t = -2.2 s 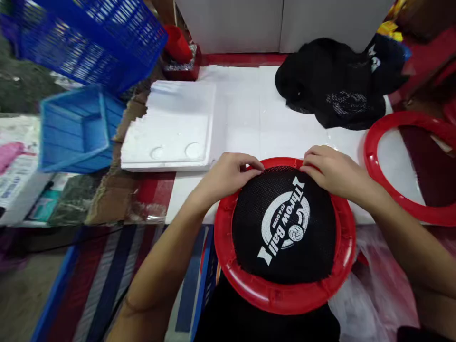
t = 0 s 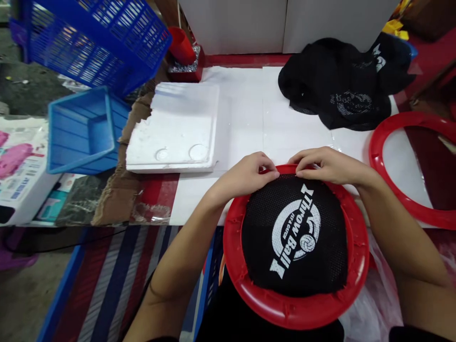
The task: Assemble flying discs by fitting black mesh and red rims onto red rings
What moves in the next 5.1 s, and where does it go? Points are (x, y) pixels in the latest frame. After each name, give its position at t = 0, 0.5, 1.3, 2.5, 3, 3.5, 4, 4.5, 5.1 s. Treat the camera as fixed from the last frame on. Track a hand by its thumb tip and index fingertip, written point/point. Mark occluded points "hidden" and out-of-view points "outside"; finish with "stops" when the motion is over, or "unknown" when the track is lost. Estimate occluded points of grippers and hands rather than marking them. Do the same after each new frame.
red ring with black Throw Ball mesh: (296, 242) (297, 246) (297, 247) (287, 231) (289, 236) (291, 237) (289, 235) (287, 231) (286, 230)
left hand: (280, 174)/(277, 179) (284, 176)/(283, 180) (285, 183)/(285, 183) (273, 175)/(270, 167) (283, 195)/(279, 176) (267, 177)/(268, 180) (265, 173)/(267, 177) (284, 173)/(286, 171) (274, 165)/(280, 166)

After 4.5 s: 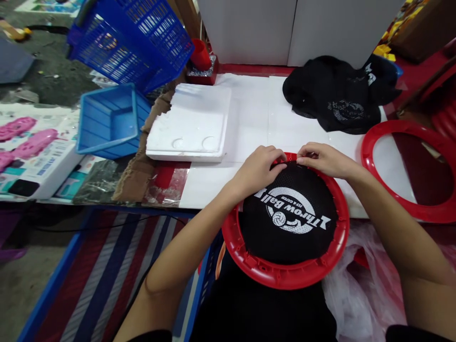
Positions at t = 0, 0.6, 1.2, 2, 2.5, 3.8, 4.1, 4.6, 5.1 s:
red ring with black Throw Ball mesh: (286, 218) (284, 218) (282, 217) (284, 228) (284, 226) (282, 228) (282, 228) (281, 228) (278, 227)
left hand: (285, 164)/(287, 164) (276, 158)/(282, 160) (272, 158)/(276, 160) (275, 168)/(277, 173) (274, 166)/(279, 153) (272, 168)/(275, 170) (268, 186)/(271, 176) (272, 179)/(283, 168) (283, 170)/(289, 167)
right hand: (297, 160)/(298, 163) (296, 161)/(297, 165) (283, 157)/(283, 164) (282, 169)/(282, 174) (281, 162)/(283, 167) (282, 166)/(283, 169) (284, 166)/(284, 168) (285, 168)/(289, 173) (290, 171)/(293, 172)

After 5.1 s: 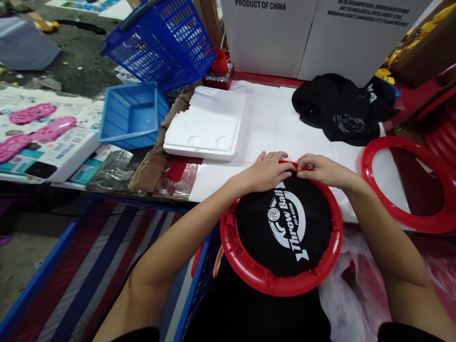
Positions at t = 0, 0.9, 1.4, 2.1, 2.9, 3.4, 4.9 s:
red ring with black Throw Ball mesh: (281, 226) (290, 218) (289, 223) (281, 223) (282, 228) (288, 233) (289, 213)
left hand: (290, 173)/(295, 171) (281, 180)/(278, 174) (267, 177)/(267, 179) (265, 168)/(266, 158) (277, 185)/(283, 175) (276, 173)/(277, 177) (271, 204)/(261, 195)
right hand: (297, 174)/(299, 176) (318, 170)/(316, 177) (298, 183)/(300, 180) (301, 170)/(303, 176) (292, 181)/(292, 181) (295, 174)/(293, 181) (312, 172)/(308, 174)

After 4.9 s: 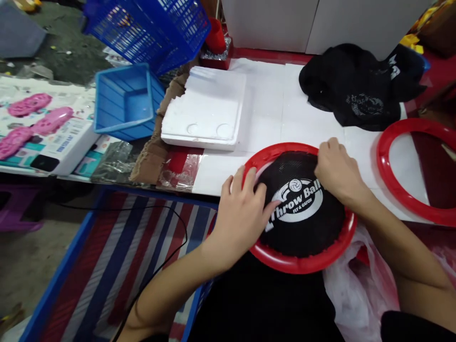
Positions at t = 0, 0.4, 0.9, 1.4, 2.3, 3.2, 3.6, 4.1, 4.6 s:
red ring with black Throw Ball mesh: (296, 205) (288, 216) (289, 212) (291, 209) (287, 212) (288, 218) (287, 218) (287, 226) (290, 225)
left hand: (276, 197)/(266, 186) (271, 172)/(269, 172) (273, 161)/(275, 165) (278, 156)/(277, 161) (271, 155)/(274, 158) (284, 158)/(285, 159) (283, 157)/(286, 160) (281, 174)/(279, 175) (285, 169)/(282, 171)
right hand: (320, 161)/(316, 163) (303, 175)/(301, 173) (316, 165)/(314, 166) (317, 158)/(317, 164) (313, 160)/(308, 166) (304, 161)/(301, 164) (302, 159)/(299, 167) (299, 174)/(286, 174) (293, 175)/(291, 175)

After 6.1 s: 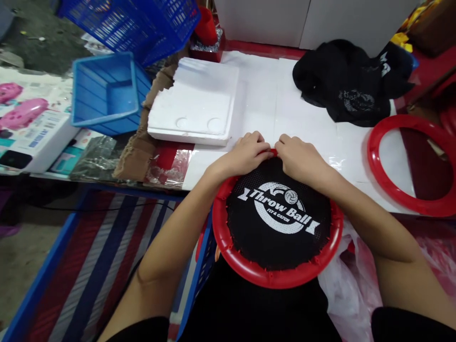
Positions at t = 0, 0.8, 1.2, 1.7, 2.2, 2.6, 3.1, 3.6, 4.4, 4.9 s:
red ring with black Throw Ball mesh: (278, 216) (282, 179) (289, 172) (290, 186) (302, 187) (359, 195) (368, 248) (374, 246) (379, 244) (383, 242)
red plastic rim: (419, 165) (432, 164) (367, 156) (307, 148) (334, 157) (369, 188) (377, 215) (365, 219) (367, 219) (381, 232)
left hand: (273, 153)/(269, 158) (291, 172)/(295, 149) (288, 215)/(294, 202) (261, 215)/(253, 218) (288, 241)/(281, 212) (358, 246)/(358, 221) outside/(421, 302) outside/(423, 309) outside/(406, 295) outside/(433, 330)
right hand: (284, 154)/(280, 157) (360, 159)/(367, 141) unknown

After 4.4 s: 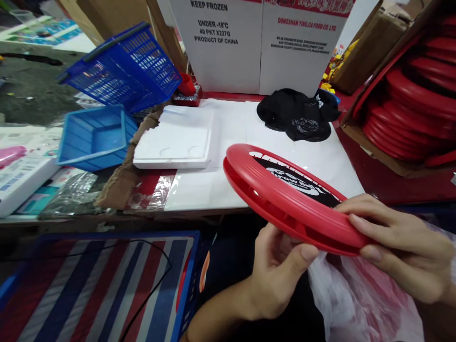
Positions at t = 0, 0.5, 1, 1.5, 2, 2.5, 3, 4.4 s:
red ring with black Throw Ball mesh: (298, 199) (300, 198) (272, 193) (271, 200) (264, 198) (265, 189) (298, 191) (295, 175)
red plastic rim: (299, 192) (303, 195) (272, 191) (271, 199) (264, 197) (265, 188) (298, 189) (295, 167)
left hand: (313, 248)/(312, 222) (317, 252)/(319, 232) (270, 226)/(272, 231) (257, 234)/(249, 225) (253, 234)/(241, 222) (239, 209)/(236, 210) (268, 223)/(264, 221) (285, 195)/(294, 175)
right hand: (358, 244)/(351, 222) (363, 250)/(349, 230) (293, 246)/(279, 243) (312, 216)/(309, 211) (309, 212)/(307, 208) (298, 222)/(299, 215) (345, 211)/(338, 209) (338, 185)/(335, 165)

